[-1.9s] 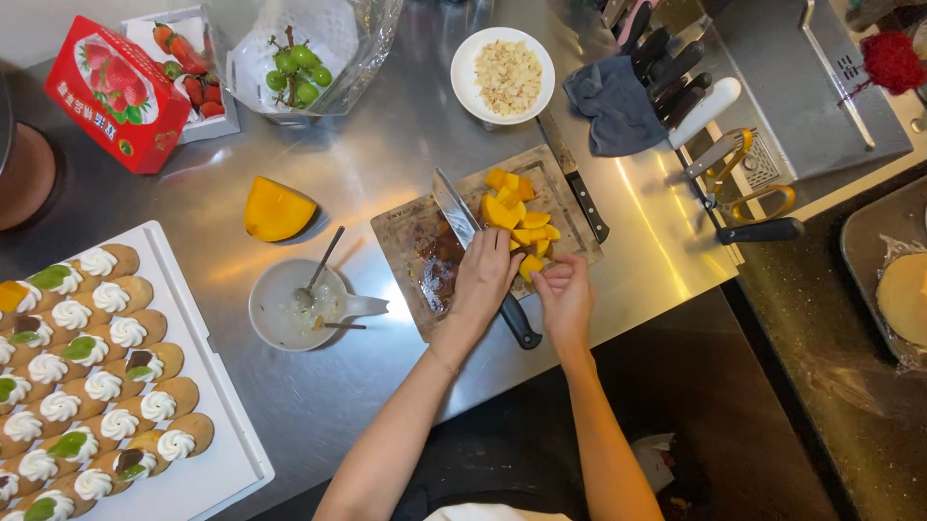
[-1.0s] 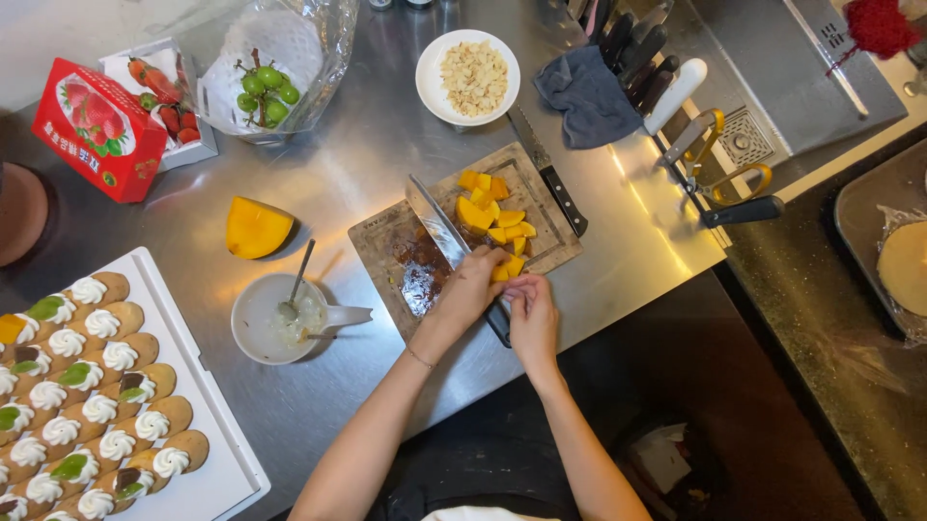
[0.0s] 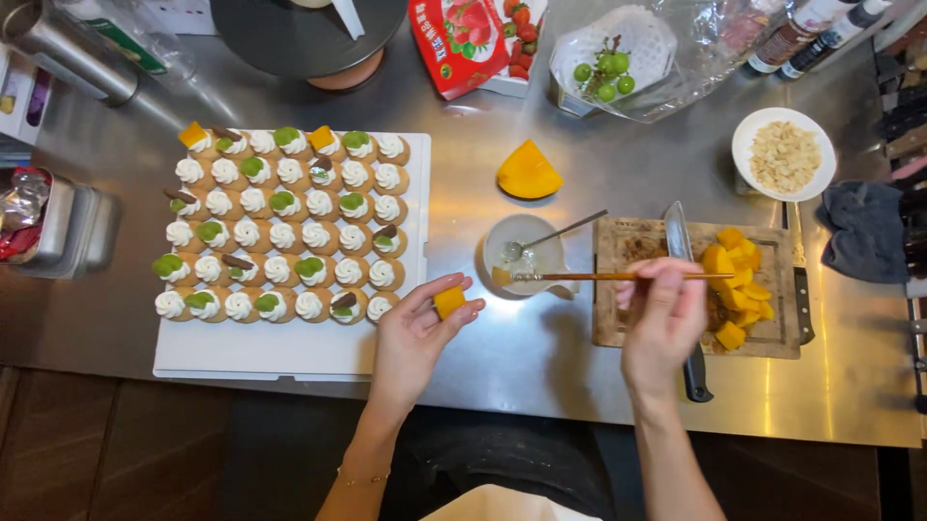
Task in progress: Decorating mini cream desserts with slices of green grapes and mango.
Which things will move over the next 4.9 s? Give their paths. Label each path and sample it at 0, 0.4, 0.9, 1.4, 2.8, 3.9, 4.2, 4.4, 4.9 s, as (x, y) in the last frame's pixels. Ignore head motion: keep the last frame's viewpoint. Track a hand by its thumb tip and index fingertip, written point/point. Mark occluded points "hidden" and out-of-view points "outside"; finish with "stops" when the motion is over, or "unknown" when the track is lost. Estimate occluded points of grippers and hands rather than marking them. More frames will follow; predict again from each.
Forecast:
thin wooden-handled brush: (616, 276) (569, 292) (594, 249) (569, 267) (545, 252) stops
mango cube: (449, 301) (453, 287) (452, 288) (405, 277) (380, 168) (372, 160) stops
mango cube: (720, 250) (720, 250) (720, 250) (720, 250) (720, 250) (720, 250) (720, 250) (706, 244) (726, 229)
left hand: (463, 310)/(458, 277) (471, 307)/(470, 264) (468, 308)/(471, 266) (415, 292)/(415, 246) (229, 271)/(206, 251) (495, 253)/(515, 242) (559, 283)/(568, 267) (555, 277)/(555, 254) (599, 269)/(598, 247)
right hand: (667, 271)/(645, 273) (597, 291)/(587, 287) (621, 223)/(610, 232) (542, 265)/(545, 259) (395, 176)/(386, 162) (782, 263)/(785, 249) (730, 252)/(740, 221) (730, 257)/(739, 228) (745, 235)/(750, 211)

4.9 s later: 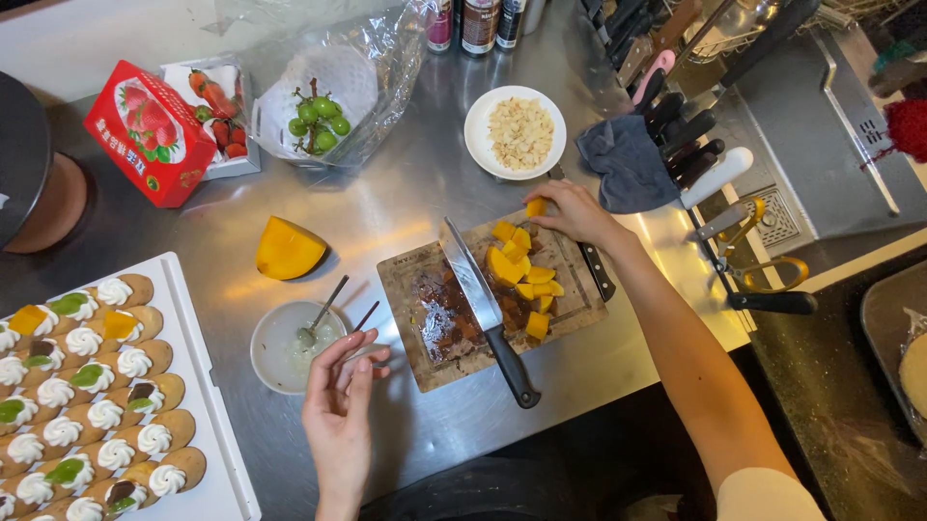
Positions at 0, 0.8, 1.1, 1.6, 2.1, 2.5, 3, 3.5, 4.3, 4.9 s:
thin wooden-handled brush: (361, 323) (361, 323) (370, 334) (273, 483) outside (312, 387) (370, 342) (351, 337) stops
mango cube: (536, 207) (374, 424) (252, 453) (207, 442) (199, 451) (220, 460) (115, 508) outside outside outside
left hand: (364, 362)/(359, 336) (352, 428)/(382, 404) (221, 470)/(256, 431) (160, 470)/(207, 423) (161, 474)/(195, 430) (179, 482)/(210, 438) outside/(93, 489) outside outside outside
right hand: (533, 223)/(526, 200) (400, 390)/(389, 383) (362, 327)/(363, 328) (240, 500)/(246, 488) outside (277, 395)/(286, 400) (323, 359)/(336, 352) outside outside outside

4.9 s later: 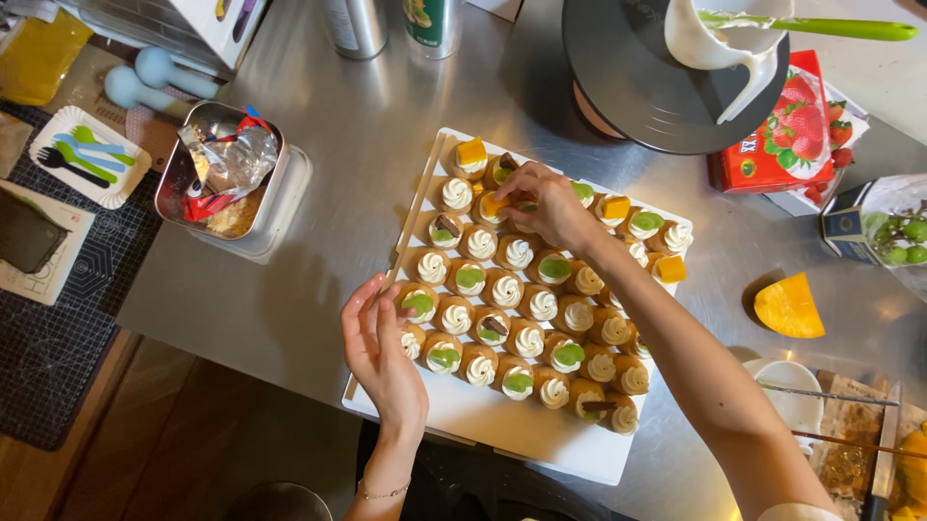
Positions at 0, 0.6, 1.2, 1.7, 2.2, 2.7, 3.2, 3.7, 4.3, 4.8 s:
thin wooden-handled brush: (847, 443) (847, 443) (847, 443) (847, 443) (847, 443) (847, 443) (842, 431) outside outside (880, 461)
mango cube: (492, 205) (515, 197) stops
mango cube: outside outside outside outside outside outside (760, 457) (831, 469) (826, 473) (762, 462)
left hand: (384, 304)/(377, 283) (421, 319)/(455, 306) (858, 465)/(870, 453) outside outside outside/(902, 513) (733, 445)/(742, 425) (800, 461)/(804, 429) (791, 461)/(796, 428) (730, 457)/(729, 414)
right hand: (506, 214)/(499, 198) outside outside outside outside outside (864, 438)/(846, 428) outside outside (862, 464)/(866, 488)

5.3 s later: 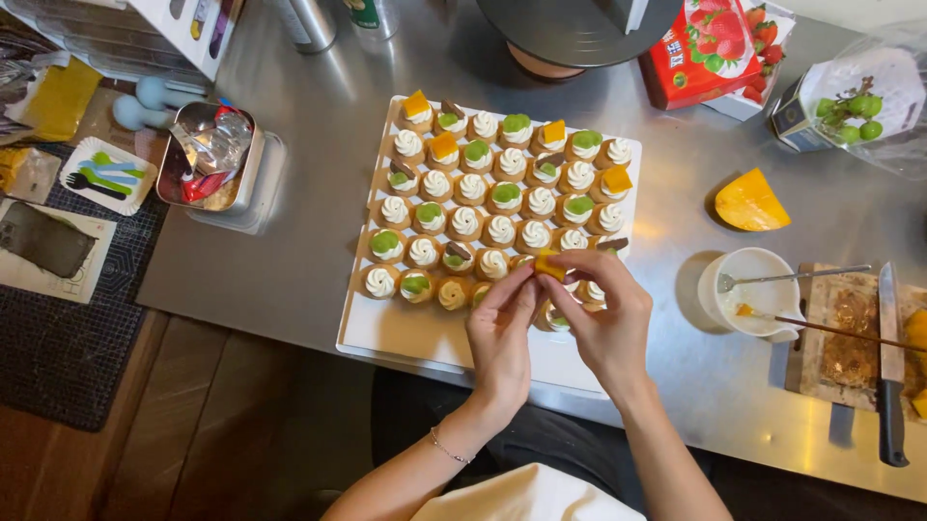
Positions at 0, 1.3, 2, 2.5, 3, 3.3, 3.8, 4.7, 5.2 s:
thin wooden-handled brush: (831, 330) (831, 330) (831, 330) (831, 330) (831, 330) (831, 330) (831, 330) (831, 330) (811, 318)
mango cube: (549, 268) (469, 182) (501, 182) stops
mango cube: hidden hidden hidden hidden outside outside outside (666, 319) (661, 322)
left hand: (528, 286)/(533, 263) (360, 265)/(352, 247) (548, 257)/(549, 232) (836, 328)/(831, 305) (872, 328)/(867, 303) (883, 333)/(878, 307) outside (665, 330)/(658, 309) (648, 318)/(659, 303)
right hand: (548, 280)/(561, 256) (480, 189)/(472, 175) outside outside outside outside outside (842, 383)/(837, 376) (816, 309)/(786, 310)

